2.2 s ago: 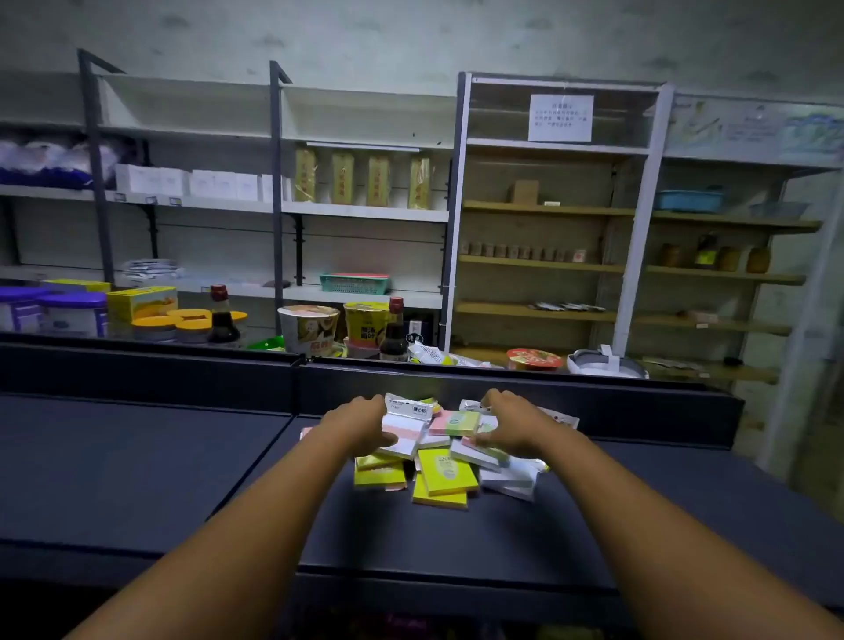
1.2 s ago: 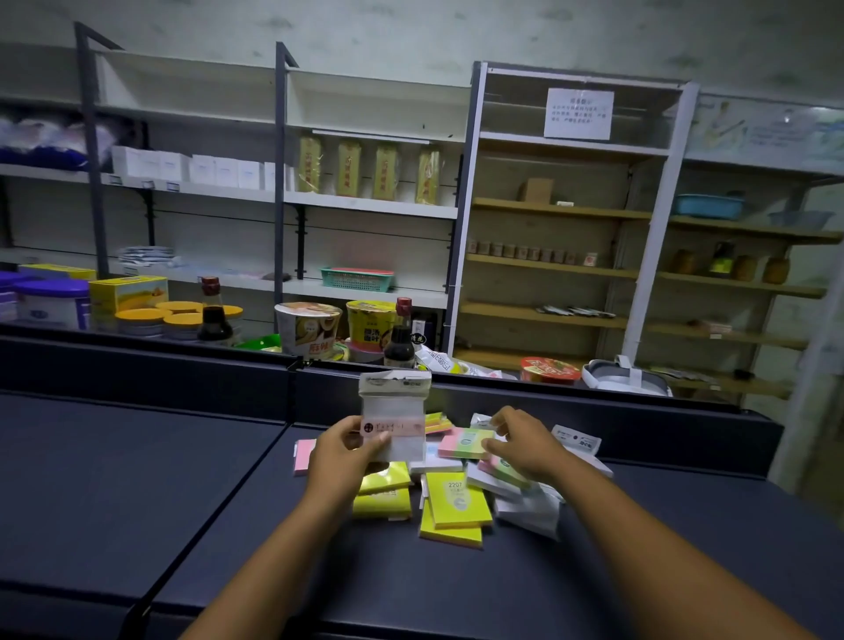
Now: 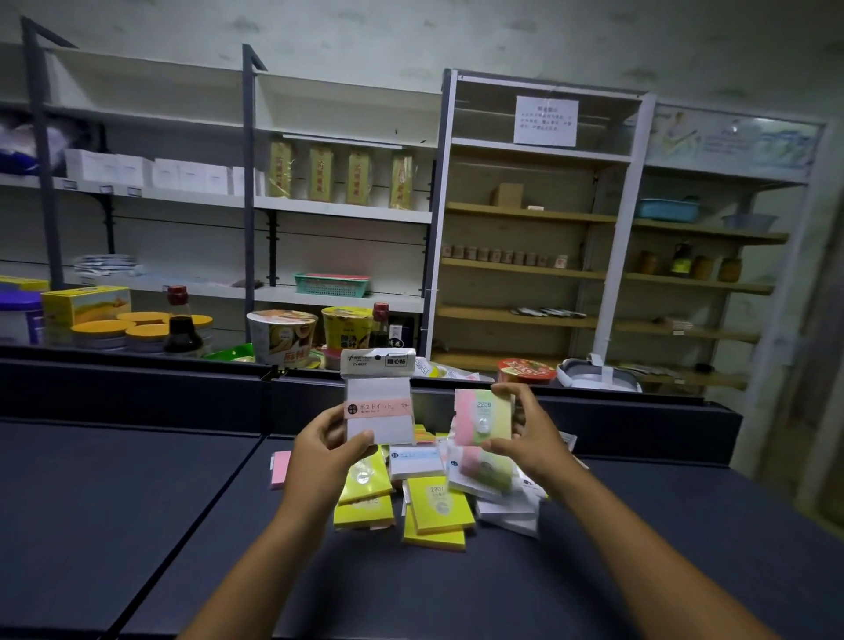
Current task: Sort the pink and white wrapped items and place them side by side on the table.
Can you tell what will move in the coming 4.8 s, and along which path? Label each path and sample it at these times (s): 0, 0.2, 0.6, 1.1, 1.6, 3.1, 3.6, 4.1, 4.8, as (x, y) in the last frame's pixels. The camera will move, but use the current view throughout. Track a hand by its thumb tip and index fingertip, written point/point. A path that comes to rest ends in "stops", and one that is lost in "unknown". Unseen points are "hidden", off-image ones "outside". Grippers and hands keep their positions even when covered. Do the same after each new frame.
white sticky note pack with pink label: (378, 400) (383, 401) (369, 446) (133, 479) outside outside outside outside outside
pink and green sticky note pad: (481, 417) (488, 423) (486, 452) (348, 467) (105, 460) (32, 381) (18, 384) (11, 392) (16, 421)
left hand: (370, 434)/(361, 405) (375, 442)/(361, 405) (354, 498)/(329, 443) (102, 554)/(69, 480) outside outside outside outside outside
right hand: (481, 449)/(490, 394) (490, 458)/(497, 396) (490, 493)/(509, 412) (346, 521)/(366, 423) (68, 520)/(100, 413) outside/(18, 349) outside outside outside/(4, 393)

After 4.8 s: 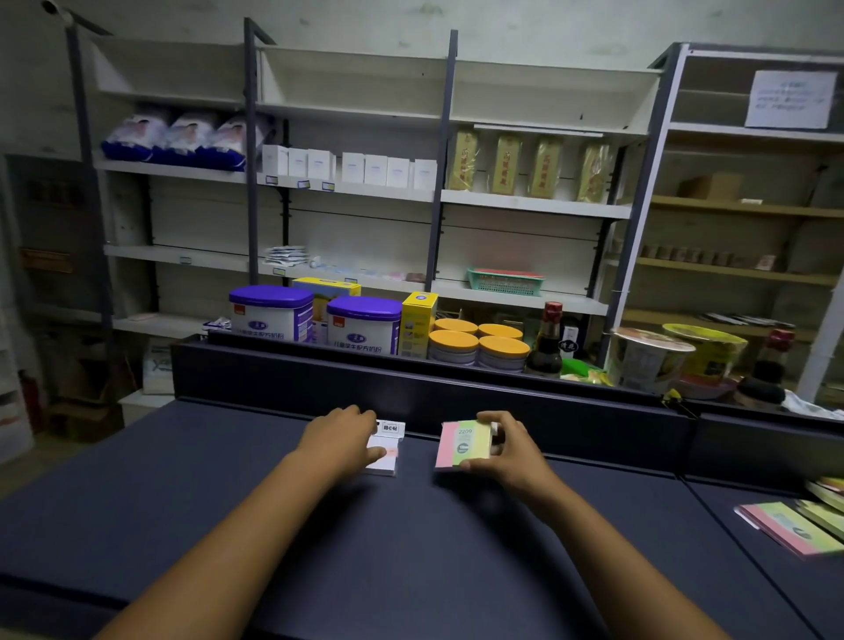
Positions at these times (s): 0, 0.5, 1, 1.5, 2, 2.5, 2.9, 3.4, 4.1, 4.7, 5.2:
pink and green sticky note pad: (464, 445) (453, 461) stops
left hand: (386, 441)/(376, 418) (380, 441)/(369, 417) (448, 451)/(437, 431) (736, 556)/(696, 515) outside outside outside outside outside outside outside
right hand: (463, 467)/(476, 419) (451, 479)/(465, 443) (519, 480)/(526, 448) outside outside outside outside outside outside outside outside

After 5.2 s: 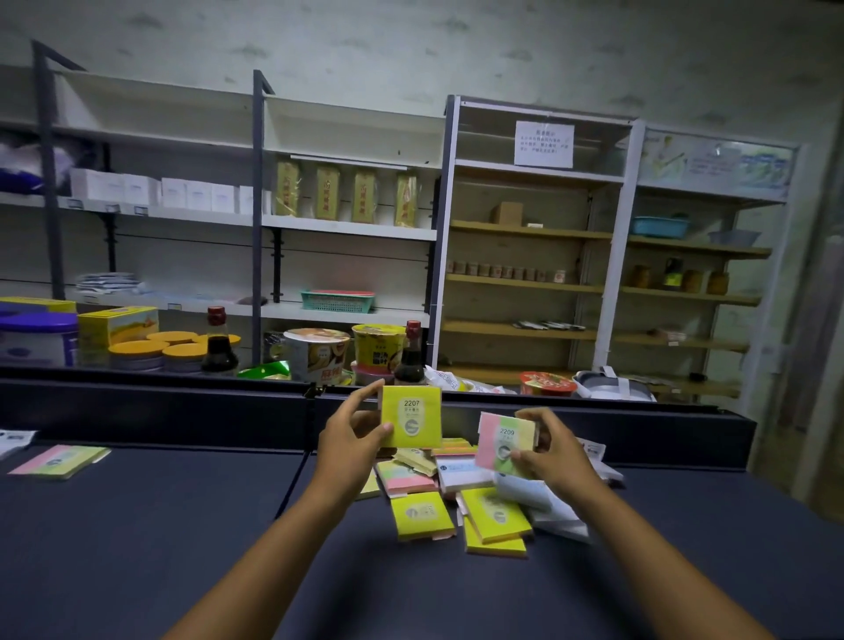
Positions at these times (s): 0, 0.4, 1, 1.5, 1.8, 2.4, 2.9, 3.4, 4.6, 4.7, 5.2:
yellow sticky note pad: (410, 416) (321, 431) (134, 478) outside outside outside outside outside (155, 462) stops
pink and green sticky note pad: (506, 445) (428, 450) (312, 469) (169, 460) (86, 446) (72, 439) (83, 447) (86, 457) (79, 455) stops
left hand: (388, 424)/(384, 381) (290, 439)/(292, 392) (84, 492)/(92, 431) outside outside outside outside outside (126, 449)/(142, 437) (127, 450)/(139, 444) (159, 454)/(165, 445)
right hand: (515, 457)/(516, 423) (435, 462)/(446, 423) (314, 482)/(333, 432) (163, 471)/(187, 414) (71, 453)/(101, 405) (54, 445)/(73, 409) (60, 444)/(91, 419) (59, 451)/(105, 435) (201, 446)/(218, 431) (202, 447)/(219, 431) (223, 475)/(246, 454)

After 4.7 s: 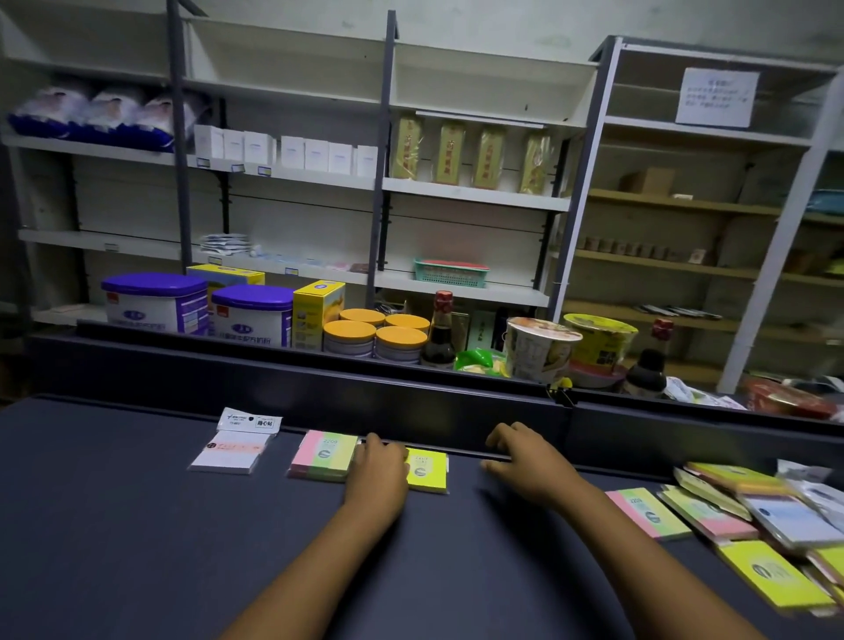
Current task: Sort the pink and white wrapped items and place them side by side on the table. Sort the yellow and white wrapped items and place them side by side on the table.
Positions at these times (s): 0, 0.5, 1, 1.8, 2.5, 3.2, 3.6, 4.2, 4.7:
yellow sticky note pad: (738, 479) (738, 479) (738, 479) (738, 479) (738, 479) (760, 451) (832, 458) (835, 459) (821, 464)
left hand: (403, 454)/(402, 445) (461, 470)/(451, 455) (681, 569)/(649, 537) outside/(810, 560) (758, 475)/(728, 473) (773, 459)/(762, 459) (842, 473)/(830, 460) (840, 473)/(829, 455) (819, 477)/(804, 457)
right hand: (481, 458)/(486, 440) (534, 501)/(542, 475) (796, 631)/(795, 584) outside outside outside outside outside outside

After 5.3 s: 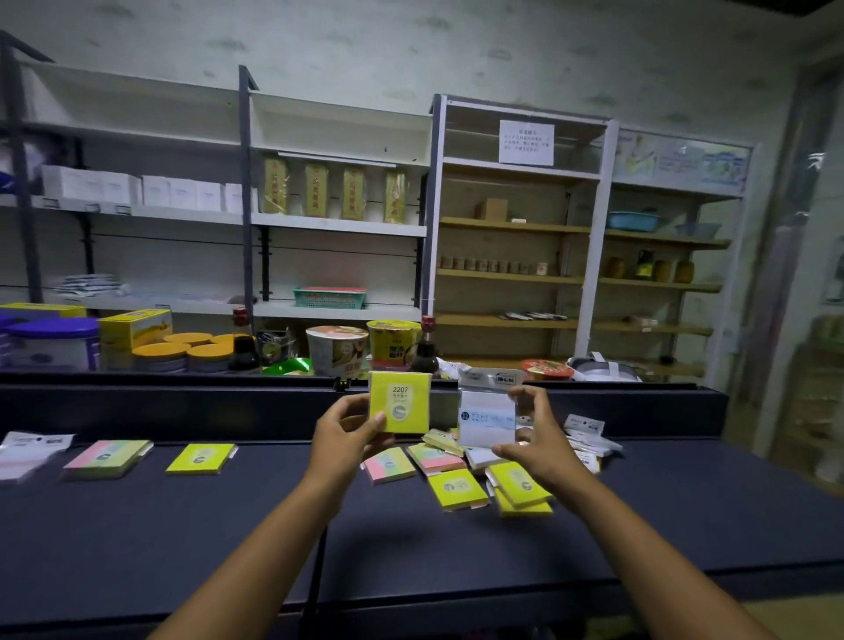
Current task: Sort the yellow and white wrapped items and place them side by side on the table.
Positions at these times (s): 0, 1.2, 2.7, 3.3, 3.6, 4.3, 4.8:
yellow sticky note pad: (400, 402) (145, 432) (201, 447) stops
white sticky note pack with blue label: (488, 410) (273, 411) (289, 401) (286, 445) stops
left hand: (382, 415)/(380, 401) (105, 456)/(106, 436) (196, 436)/(198, 427) (220, 418)/(218, 415) (216, 420)/(217, 417) (296, 442)/(296, 431) (422, 484)/(413, 470)
right hand: (493, 450)/(508, 394) (271, 454)/(290, 387) (285, 431)/(298, 383) (285, 465)/(299, 433) (290, 465)/(287, 463) (378, 465)/(389, 438) (527, 516)/(538, 482)

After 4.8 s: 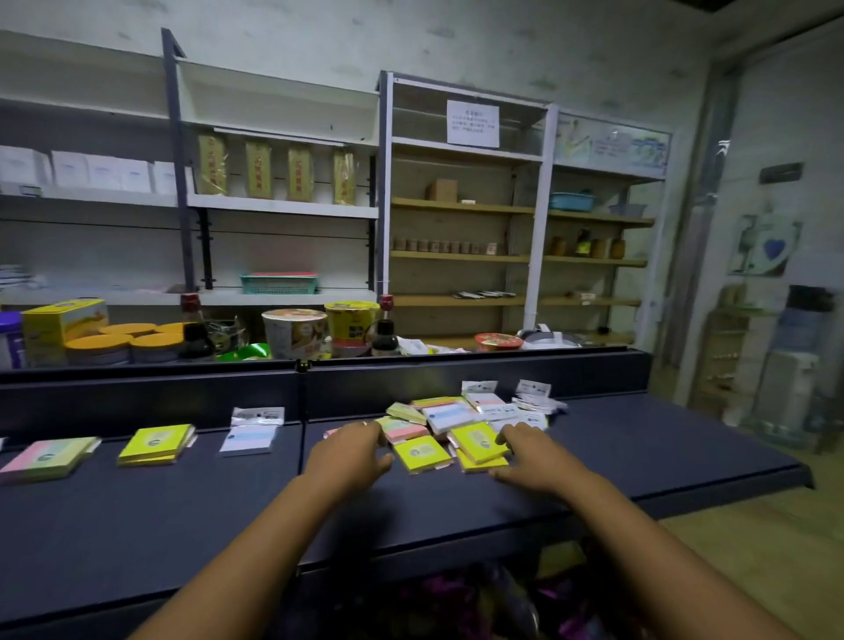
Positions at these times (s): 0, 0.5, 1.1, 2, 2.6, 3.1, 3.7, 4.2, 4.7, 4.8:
white sticky note pack with blue label: (451, 417) (451, 417) (455, 413) (463, 407) (479, 371) (465, 371) (424, 374) (372, 385) (295, 397) (278, 396)
white sticky note pack with blue label: (517, 421) (517, 421) (517, 421) (517, 421) (515, 428) (522, 425) (513, 404) (480, 380) (399, 384) (379, 382)
left hand: (392, 448)/(383, 437) (436, 426)/(425, 417) (455, 416)/(433, 405) (459, 410)/(443, 403) (467, 386)/(463, 375) (452, 387)/(448, 376) (406, 390)/(405, 378) (354, 404)/(349, 390) (272, 420)/(266, 405) (255, 418)/(250, 404)
right hand: (488, 467)/(496, 437) (513, 439)/(520, 415) (504, 402)/(508, 388) (523, 406)/(521, 393) (533, 448)/(528, 423) (532, 448)/(532, 412) (508, 413)/(516, 397) (490, 410)/(491, 378) (418, 411)/(411, 372) (399, 410)/(389, 371)

